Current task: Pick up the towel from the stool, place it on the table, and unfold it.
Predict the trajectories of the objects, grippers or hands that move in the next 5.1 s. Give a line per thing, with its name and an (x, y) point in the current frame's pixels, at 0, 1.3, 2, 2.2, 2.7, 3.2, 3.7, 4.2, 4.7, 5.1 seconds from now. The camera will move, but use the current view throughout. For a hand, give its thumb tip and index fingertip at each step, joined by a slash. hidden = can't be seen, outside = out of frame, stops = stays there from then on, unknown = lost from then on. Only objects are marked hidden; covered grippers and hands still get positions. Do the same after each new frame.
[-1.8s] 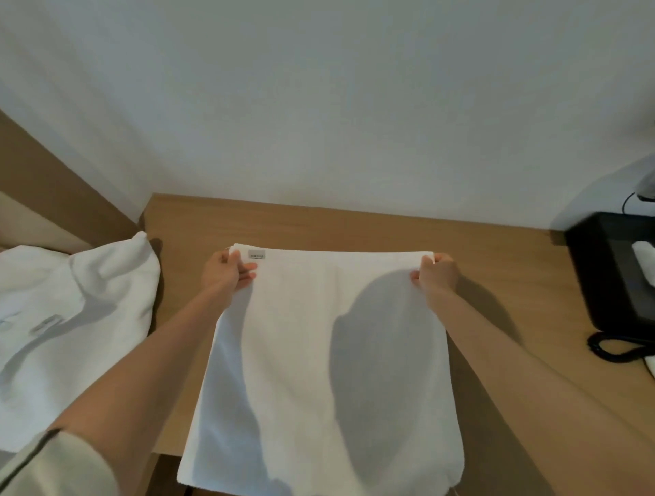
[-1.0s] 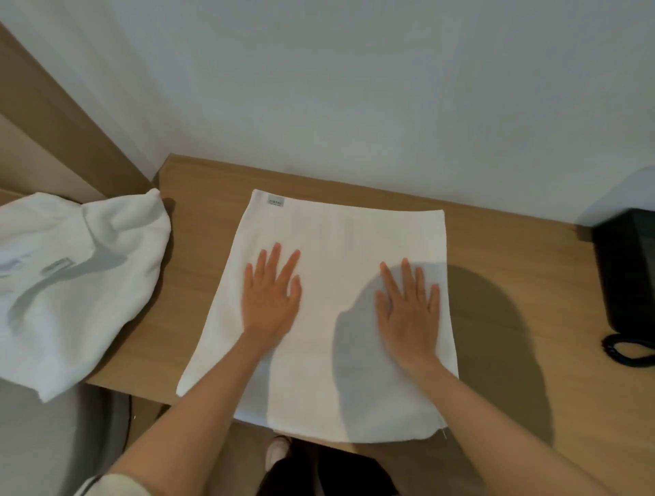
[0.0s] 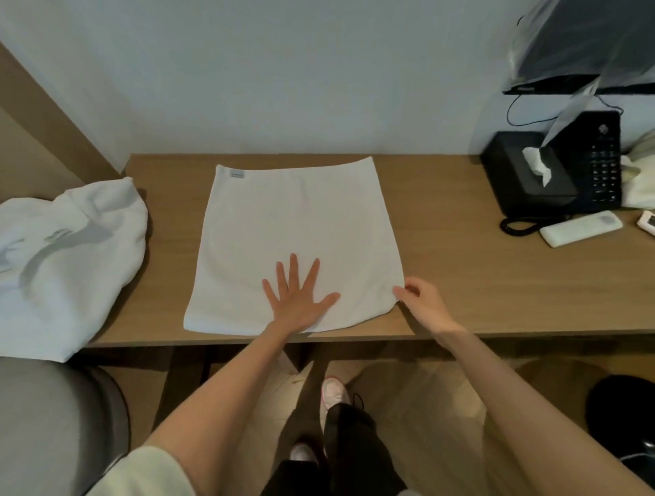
left hand: (338, 293)/(315, 257) (309, 287)/(302, 261) (233, 289)/(217, 263) (269, 260)/(259, 232) (252, 238)/(247, 217) (291, 207)/(289, 184) (259, 190)/(255, 172) (255, 193)/(252, 174) (244, 293)/(243, 264) (218, 343)/(225, 302)
right hand: (394, 284)/(390, 282) (332, 296)/(334, 268) (335, 285)/(337, 265) (309, 260)/(311, 236) (340, 233)/(341, 214) (300, 208)/(298, 189) (333, 192)/(335, 174) (342, 193)/(339, 182) (338, 284)/(332, 266) (378, 336)/(365, 301)

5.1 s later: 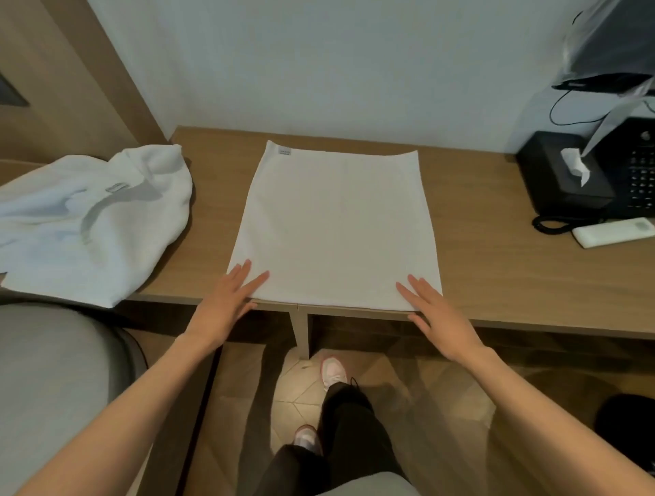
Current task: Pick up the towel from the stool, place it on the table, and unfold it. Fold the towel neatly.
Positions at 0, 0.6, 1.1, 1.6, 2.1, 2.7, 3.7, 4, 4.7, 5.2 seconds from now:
white towel: (339, 223) (339, 236) (340, 239) (344, 219) (344, 203) stops
left hand: (256, 304)/(266, 266) (241, 315)/(245, 294) (222, 285)/(222, 279) (224, 192)/(219, 195) (248, 152)/(244, 158) (259, 162)/(253, 169) (328, 185)/(325, 166) (317, 186)/(314, 167) (328, 197)/(318, 176) (269, 189)/(257, 173)
right hand: (409, 314)/(399, 279) (430, 321)/(425, 308) (451, 289)/(449, 283) (465, 206)/(464, 209) (435, 161)/(433, 168) (422, 168)/(419, 176) (337, 190)/(340, 174) (344, 192)/(346, 168) (348, 200)/(355, 176) (390, 198)/(391, 180)

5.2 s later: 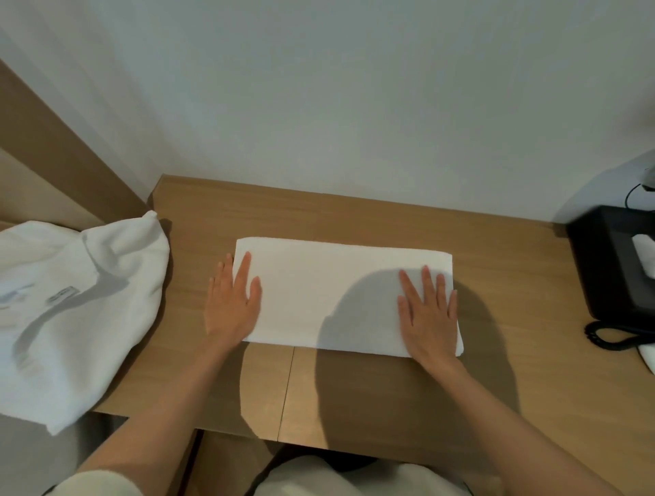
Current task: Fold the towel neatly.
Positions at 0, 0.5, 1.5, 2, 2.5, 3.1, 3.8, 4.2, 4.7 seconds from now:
white towel: (342, 297) (341, 298) (305, 332) (184, 486) outside hidden hidden hidden hidden
left hand: (256, 277)/(244, 252) (255, 273)/(235, 262) (197, 309)/(198, 289) (10, 489)/(22, 449) outside unknown
right hand: (404, 296)/(407, 268) (428, 289)/(449, 266) (405, 301)/(402, 280) (307, 406)/(303, 374) outside outside unknown

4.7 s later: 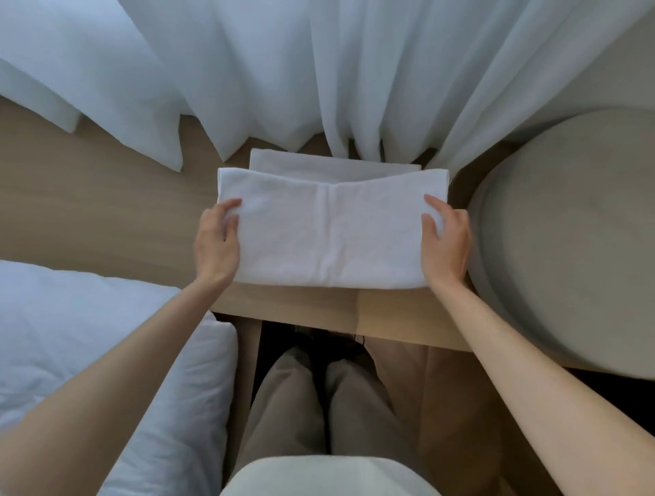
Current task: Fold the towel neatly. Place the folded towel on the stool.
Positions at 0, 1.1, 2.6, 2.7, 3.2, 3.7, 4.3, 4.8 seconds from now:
white towel: (332, 232) outside outside outside hidden hidden hidden hidden
left hand: (232, 215)/(237, 200) (293, 188)/(300, 171) outside outside outside outside outside outside
right hand: (430, 213)/(429, 196) (415, 202)/(417, 182) outside outside outside outside unknown

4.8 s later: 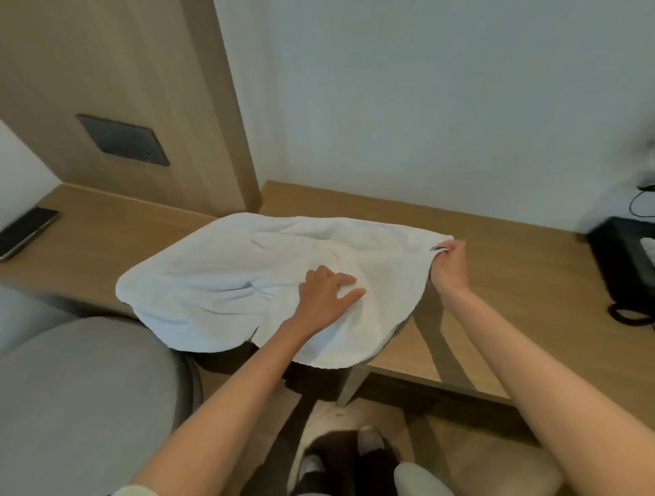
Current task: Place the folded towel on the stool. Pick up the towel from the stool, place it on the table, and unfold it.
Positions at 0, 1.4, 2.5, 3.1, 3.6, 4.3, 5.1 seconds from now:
white towel: (292, 281) (460, 299) (397, 276) (397, 270) (387, 256) (380, 250) (387, 257)
left hand: (363, 289)/(354, 277) (459, 270)/(457, 261) (283, 230)/(274, 232) (276, 219)/(269, 233) (282, 210)/(289, 187) (276, 170)/(284, 165) (270, 205)/(266, 195)
right hand: (449, 257)/(442, 244) (520, 277)/(515, 259) (345, 256)/(333, 226) (352, 252)/(353, 243) (336, 218)/(337, 185) (332, 218)/(339, 210) (333, 229)/(328, 219)

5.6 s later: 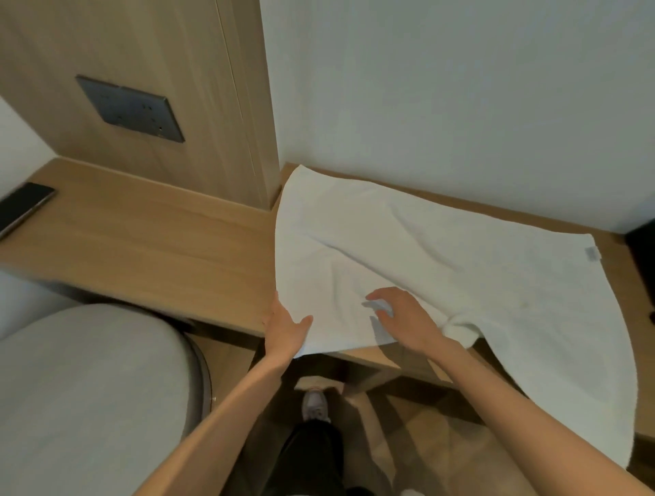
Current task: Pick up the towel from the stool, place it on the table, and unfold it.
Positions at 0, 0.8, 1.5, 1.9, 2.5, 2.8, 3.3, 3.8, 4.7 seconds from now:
white towel: (450, 276) (410, 299) (418, 294) (426, 292) (438, 292) (447, 285) (439, 282) (437, 273) (441, 273)
left hand: (312, 312)/(286, 286) (223, 316)/(234, 301) (398, 305)/(406, 282) (460, 300)/(456, 276) (463, 281)/(451, 257) (470, 270)/(461, 244) (445, 235)/(436, 217) (447, 225)/(436, 204) (490, 230)/(479, 209)
right hand: (377, 308)/(365, 300) (340, 352)/(336, 317) (459, 346)/(464, 324) (496, 330)/(495, 309) (492, 290)/(498, 270) (496, 279)/(513, 255) (470, 241)/(464, 223) (502, 228)/(508, 213) (536, 229)/(549, 219)

